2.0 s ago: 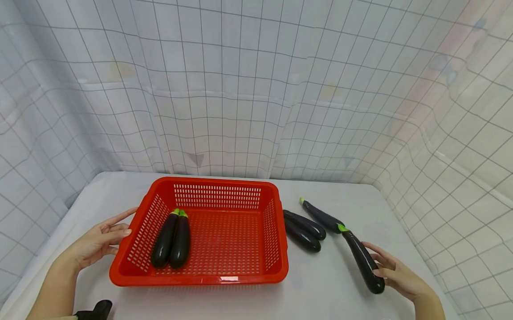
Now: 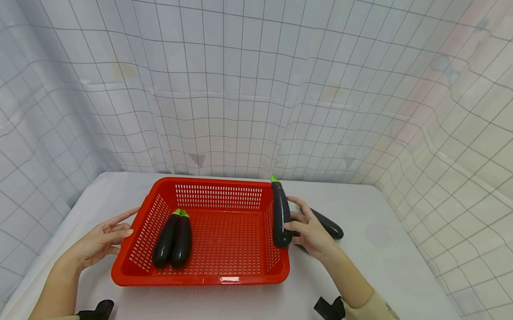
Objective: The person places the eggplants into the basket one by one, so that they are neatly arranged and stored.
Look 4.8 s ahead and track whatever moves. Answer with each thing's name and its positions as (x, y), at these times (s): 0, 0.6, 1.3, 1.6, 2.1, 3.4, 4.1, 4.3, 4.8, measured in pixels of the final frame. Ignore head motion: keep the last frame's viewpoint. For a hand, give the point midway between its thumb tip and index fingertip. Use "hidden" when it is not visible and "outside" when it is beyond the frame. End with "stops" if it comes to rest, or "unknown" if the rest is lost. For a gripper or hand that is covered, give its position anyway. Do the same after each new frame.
dark eggplant with green stem: (281, 212) (254, 214) (224, 221) (214, 224) (204, 226) (204, 235) stops
right hand: (278, 211) (251, 211) (220, 216) (210, 219) (199, 220) (200, 230) (198, 231) stops

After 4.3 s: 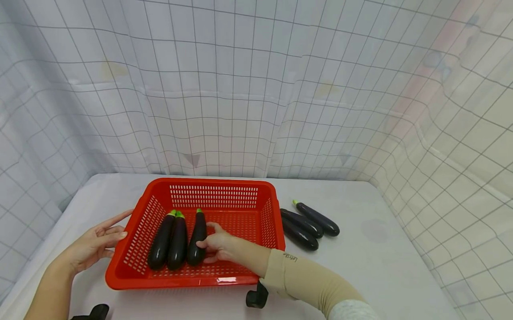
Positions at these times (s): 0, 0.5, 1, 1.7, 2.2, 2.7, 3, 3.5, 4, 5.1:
right hand: (193, 233) (193, 235) (196, 224) (208, 211) (236, 199) (267, 187) (289, 182) (317, 184) (322, 193) (310, 208)

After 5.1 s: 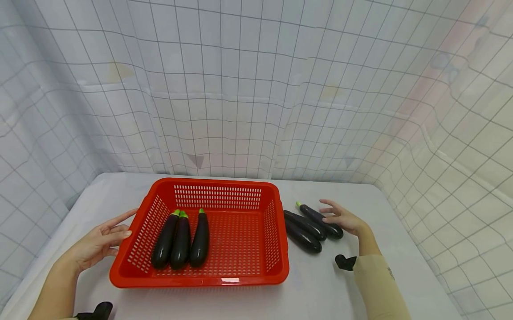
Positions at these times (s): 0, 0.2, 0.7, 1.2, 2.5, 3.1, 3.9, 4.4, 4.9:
dark eggplant with pale stem: (321, 220) (321, 220) (322, 221) (323, 219) (311, 196) (291, 199) (251, 212) (235, 219) (227, 224)
right hand: (313, 210) (312, 212) (311, 214) (312, 212) (304, 190) (284, 191) (247, 202) (231, 209) (222, 214)

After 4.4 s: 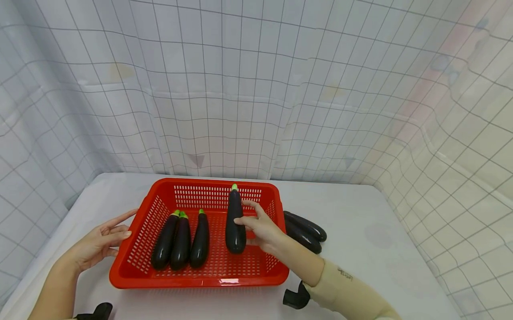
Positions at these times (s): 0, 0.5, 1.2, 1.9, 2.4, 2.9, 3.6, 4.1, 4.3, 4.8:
dark eggplant with pale stem: (235, 220) (227, 225) (221, 232) (221, 238) (221, 241) (217, 244) stops
right hand: (231, 209) (222, 215) (215, 223) (214, 228) (214, 230) (211, 234) (216, 223) (229, 208) (237, 201) (269, 183)

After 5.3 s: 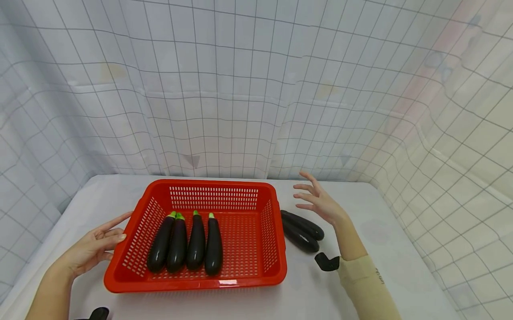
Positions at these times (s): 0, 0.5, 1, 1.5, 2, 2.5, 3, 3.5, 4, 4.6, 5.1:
dark eggplant with green stem: (303, 224) (303, 224) (303, 224) (303, 224) (303, 224) (303, 220) (305, 205) (300, 195) (288, 193) (267, 201) (250, 212)
right hand: (291, 183) (296, 195) (293, 206) (292, 213) (290, 216) (292, 212) (297, 198) (294, 188) (282, 186) (263, 192) (246, 203)

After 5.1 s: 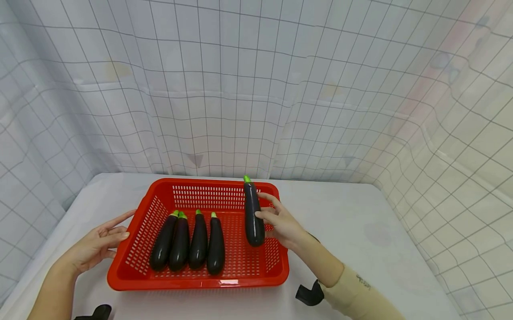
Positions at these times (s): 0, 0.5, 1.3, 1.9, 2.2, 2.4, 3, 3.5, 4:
dark eggplant with green stem: (252, 212) (242, 223) (238, 234) (237, 240) (237, 242) (236, 243) (232, 249) stops
right hand: (248, 202) (238, 213) (232, 224) (229, 230) (229, 232) (228, 233) (224, 236) (229, 215) (253, 189)

